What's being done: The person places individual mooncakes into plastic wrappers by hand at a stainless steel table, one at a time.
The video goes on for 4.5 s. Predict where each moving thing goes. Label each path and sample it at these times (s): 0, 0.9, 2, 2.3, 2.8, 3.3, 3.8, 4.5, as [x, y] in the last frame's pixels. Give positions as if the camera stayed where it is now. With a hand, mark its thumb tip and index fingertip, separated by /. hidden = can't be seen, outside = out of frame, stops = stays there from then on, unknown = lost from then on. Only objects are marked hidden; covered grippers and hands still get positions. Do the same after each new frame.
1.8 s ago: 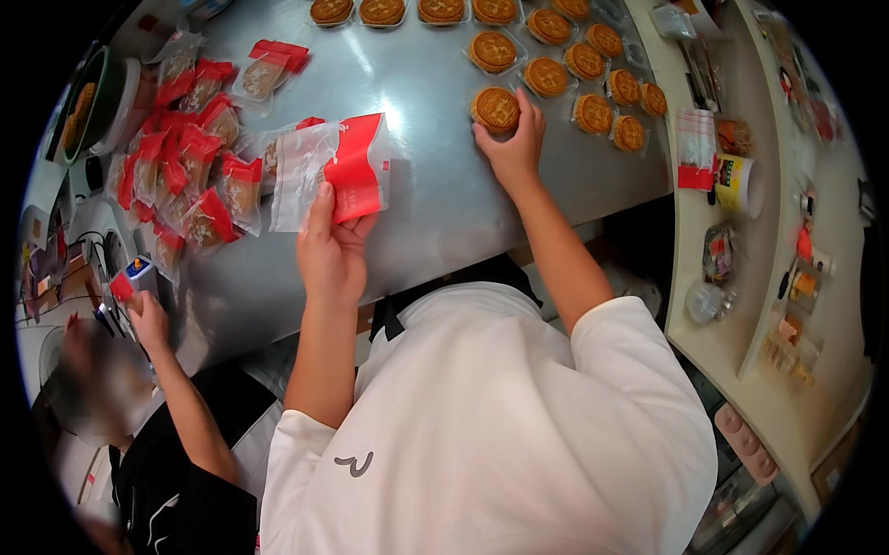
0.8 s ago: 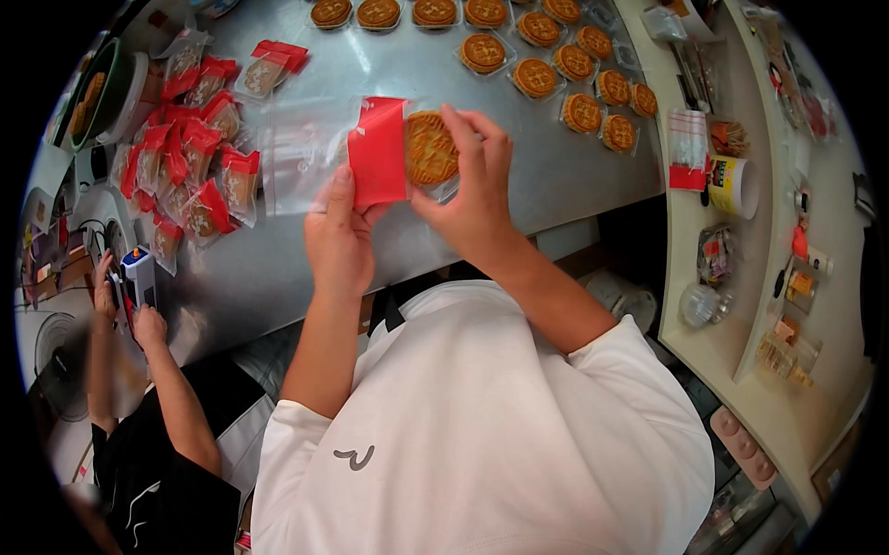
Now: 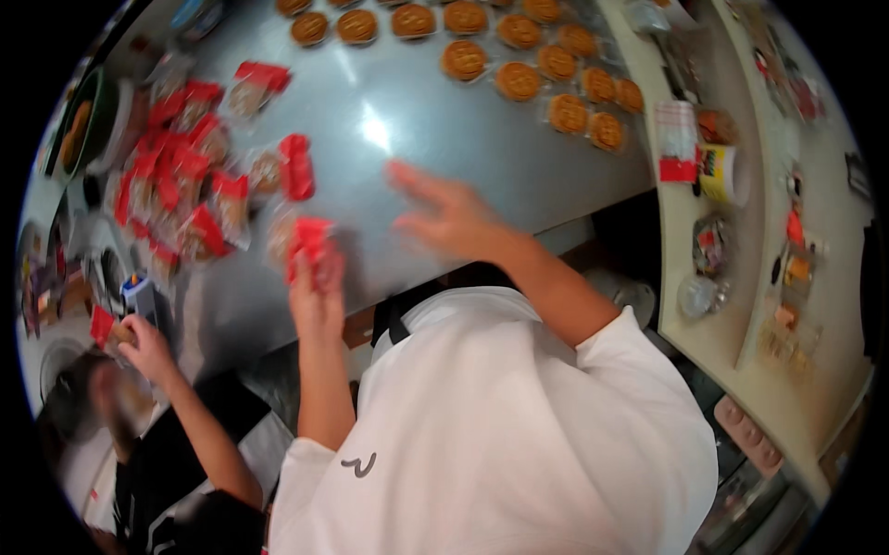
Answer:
mooncake in clear tray: [464, 60] [464, 60] [402, 86] [382, 112] [344, 197] [254, 256] [225, 281] [225, 281]
red and clear plastic wrapper: hidden [677, 139] [267, 167] [289, 151] [278, 150] [264, 255] [226, 278] [226, 278]
left hand: [297, 255]/[299, 239] [415, 210]/[429, 216] [257, 197]/[274, 180] [277, 178]/[295, 165] [297, 176]/[309, 155] [271, 265]/[273, 243] [300, 234]/[326, 242] [402, 185]/[421, 188]
right hand: [408, 219]/[399, 162] [676, 152]/[677, 154] [398, 116]/[418, 59] [385, 158]/[401, 72] [380, 240]/[363, 141] [394, 198]/[375, 158] [644, 145]/[671, 140] [693, 118]/[694, 116]

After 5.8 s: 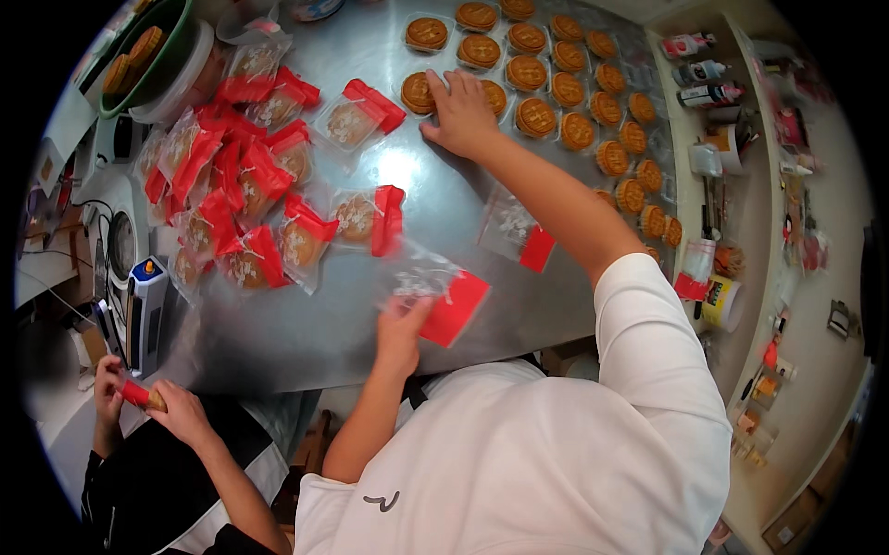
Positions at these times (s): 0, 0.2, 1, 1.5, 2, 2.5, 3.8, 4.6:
mooncake in clear tray: [420, 93] [414, 96] [526, 259] [511, 319] [306, 320] [213, 320] stops
red and clear plastic wrapper: [431, 291] [366, 272] [384, 247] [446, 265] [315, 321] [218, 320] stops
mooncake in clear tray: [488, 102] [488, 102] [488, 102] [488, 102] [488, 102] [488, 102] [498, 221] [500, 307]
red and clear plastic wrapper: [517, 230] [517, 230] [517, 230] [517, 230] [517, 230] [548, 224] [368, 228] [463, 253]
left hand: [426, 299]/[424, 286] [363, 274]/[358, 259] [358, 258]/[378, 241] [448, 275]/[460, 254] [318, 334]/[315, 306] [348, 327]/[368, 332] [357, 250]/[374, 233] [458, 279]/[455, 251]
right hand: [423, 123]/[437, 71] [402, 121]/[431, 67] [486, 282]/[558, 196] [493, 346]/[531, 278] [482, 295]/[502, 250] [550, 250]/[549, 243] [480, 258]/[526, 173] [499, 329]/[541, 246]

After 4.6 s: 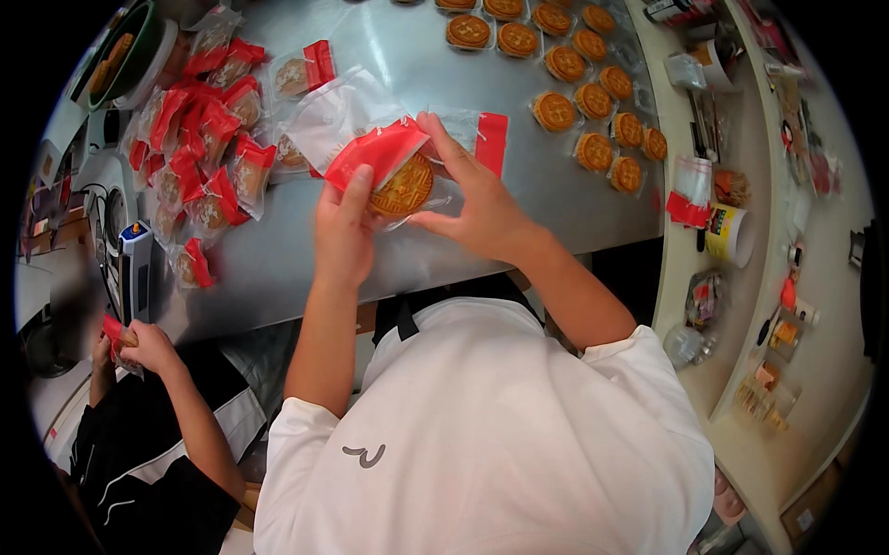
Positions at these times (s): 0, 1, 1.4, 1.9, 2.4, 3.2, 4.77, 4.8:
mooncake in clear tray: [399, 185] [252, 258] [256, 250] stops
red and clear plastic wrapper: [356, 136] [255, 255] [259, 248] stops
mooncake in clear tray: outside outside outside outside [337, 25] [539, 147] [311, 196] [311, 196]
red and clear plastic wrapper: [472, 143] [472, 143] [453, 135] [334, 171] [259, 146] [456, 121] [316, 194] [316, 194]
left hand: [354, 162]/[364, 145] [264, 257]/[281, 245] [422, 202]/[434, 193] [352, 207]/[354, 195] [268, 175]/[276, 160] [437, 142]/[459, 126] [435, 213]/[444, 222] [450, 214]/[457, 223]
right hand: [414, 219]/[433, 113] [476, 175]/[474, 150] [458, 169]/[456, 164] [373, 11]/outside [347, 45]/[349, 4] [525, 178]/[573, 113] [667, 194]/[675, 187] [671, 196]/[676, 189]

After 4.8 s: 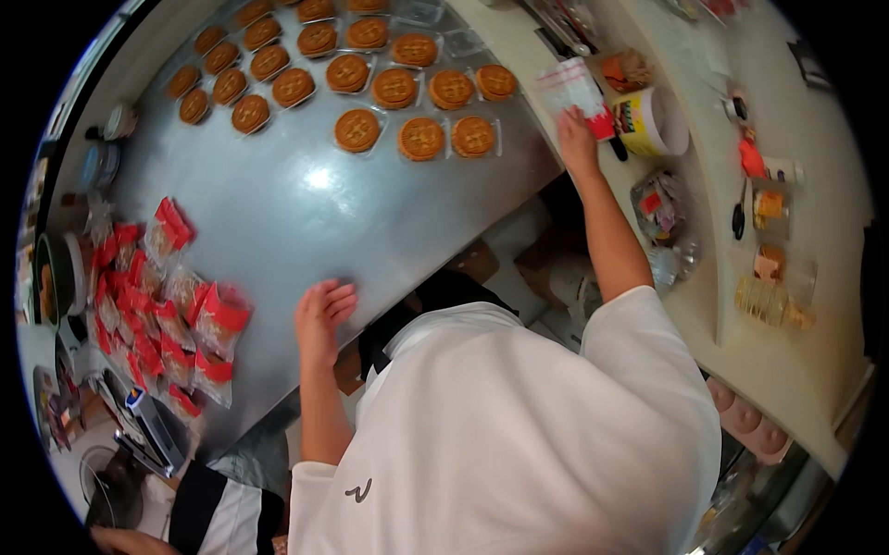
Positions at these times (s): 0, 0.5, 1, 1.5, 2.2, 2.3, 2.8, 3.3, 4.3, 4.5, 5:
mooncake in clear tray: [250, 114] [250, 114] [250, 114] [255, 159] [235, 258] [241, 279] [246, 298] [231, 261] [223, 263] stops
red and clear plastic wrapper: [574, 99] [279, 237] [191, 312] [174, 310] [197, 292] [198, 292] [253, 304] [239, 257] [227, 259] stops
red and clear plastic wrapper: hidden hidden hidden hidden hidden hidden hidden [579, 100] [534, 93] [245, 261] [185, 338]
left hand: [316, 286]/[334, 285] [295, 251]/[313, 238] [211, 322]/[213, 307] [179, 327]/[187, 308] [213, 296]/[226, 276] [215, 296]/[227, 272] [276, 303]/[286, 278] [248, 261]/[264, 252] [341, 261]/[338, 242] [277, 277]/[284, 258] [197, 345]/[196, 331]
right hand: [558, 120]/[563, 109] [316, 290]/[292, 277] [271, 131]/[249, 91] [273, 164]/[242, 129] [268, 273]/[229, 205] [277, 299]/[231, 230] [300, 289]/[267, 261] [535, 110]/[557, 86] [508, 102]/[510, 107] [255, 266]/[244, 278] [217, 131]/[203, 92]

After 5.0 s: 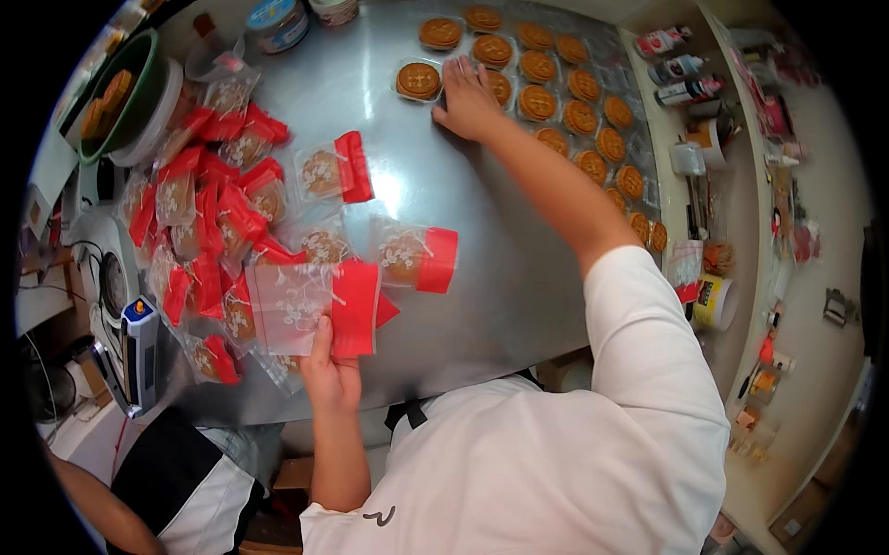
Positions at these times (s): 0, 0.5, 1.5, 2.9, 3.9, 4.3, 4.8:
mooncake in clear tray: [418, 80] [411, 115] [477, 323] [487, 269] stops
red and clear plastic wrapper: [314, 308] [307, 278] [470, 316] [496, 271] stops
mooncake in clear tray: [440, 33] [440, 33] [440, 33] [440, 33] [440, 33] [407, 66] [500, 274]
red and clear plastic wrapper: hidden hidden hidden [683, 270] [314, 274] [305, 261] [406, 266]
left hand: [322, 322]/[317, 301] [295, 290]/[309, 268] [476, 336]/[478, 307] [510, 319]/[519, 329] [314, 300]/[314, 282] [304, 287]/[307, 267] [381, 292]/[396, 264]
right hand: [435, 109]/[449, 62] [399, 146]/[432, 86] [507, 341]/[516, 317] [658, 290]/[661, 284] [430, 59]/[442, 16] [410, 86]/[418, 40] [479, 300]/[522, 229]

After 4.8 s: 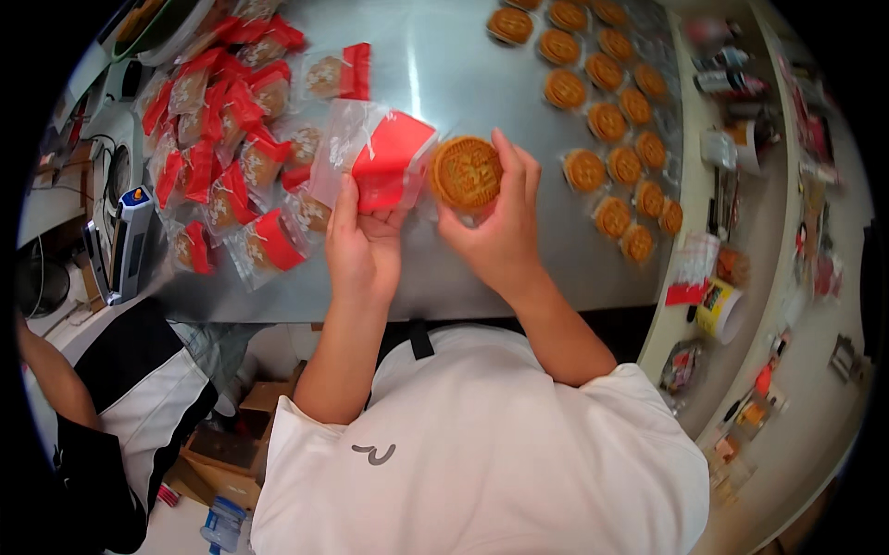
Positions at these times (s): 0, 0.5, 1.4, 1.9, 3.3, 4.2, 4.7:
mooncake in clear tray: [465, 172] [545, 243] [485, 218] [408, 253] [387, 227] stops
red and clear plastic wrapper: [372, 155] [439, 189] [478, 209] [411, 249] [396, 225] stops
mooncake in clear tray: [513, 27] [513, 27] [513, 27] [513, 27] [513, 27] [513, 27] [454, 29]
red and clear plastic wrapper: hidden hidden [702, 297] [702, 297] [689, 268] [318, 135] [291, 125]
left hand: [343, 178]/[366, 156] [453, 232]/[469, 209] [444, 244]/[474, 225] [420, 277]/[425, 260] [476, 261]/[481, 273] [319, 186]/[323, 172] [308, 170]/[319, 155]
right hand: [446, 208]/[500, 134] [510, 262]/[584, 214] [490, 275]/[536, 201] [442, 272]/[442, 255] [696, 285]/[694, 290] [505, 43]/[543, 10] [434, 49]/[481, 10]

